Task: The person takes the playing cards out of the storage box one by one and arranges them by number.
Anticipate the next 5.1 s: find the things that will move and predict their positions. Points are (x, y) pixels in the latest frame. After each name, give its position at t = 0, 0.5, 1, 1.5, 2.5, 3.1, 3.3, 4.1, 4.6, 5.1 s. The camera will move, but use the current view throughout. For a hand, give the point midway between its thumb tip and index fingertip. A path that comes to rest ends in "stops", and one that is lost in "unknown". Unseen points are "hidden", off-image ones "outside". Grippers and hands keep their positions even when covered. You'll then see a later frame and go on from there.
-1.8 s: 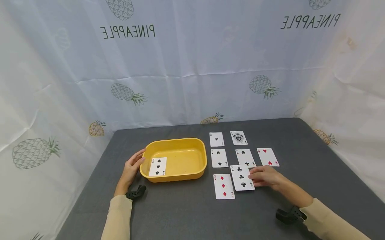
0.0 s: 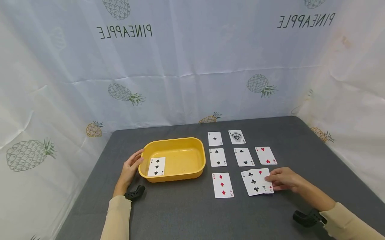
three of hearts playing card: (263, 181) (269, 181) (276, 182) (280, 181) stops
right hand: (269, 183) (275, 182) (284, 182) (287, 180) (290, 183) (288, 179) (281, 176) (238, 167) (215, 164) (193, 161)

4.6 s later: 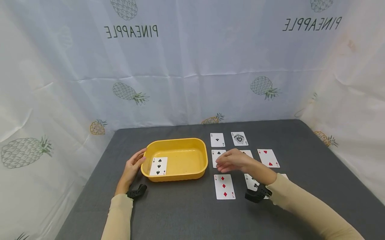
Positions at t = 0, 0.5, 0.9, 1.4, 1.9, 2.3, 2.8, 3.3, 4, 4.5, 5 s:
three of spades playing card: (159, 166) (159, 166) (159, 166) (159, 166) (158, 166) (158, 166) (157, 165) (159, 162) (169, 161) (183, 160) (202, 163)
right hand: (217, 165) (195, 161) (181, 163) (171, 167) (166, 165) (164, 165) (161, 167) (164, 165) (175, 163) (190, 161) (210, 164)

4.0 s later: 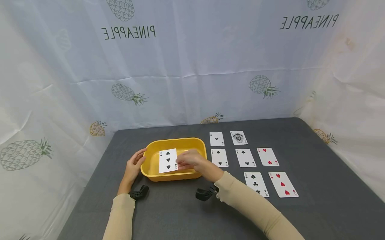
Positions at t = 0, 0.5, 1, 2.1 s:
three of spades playing card: (168, 161) (182, 159) (201, 162) (256, 162)
right hand: (174, 163) (189, 161) (209, 163) (265, 165)

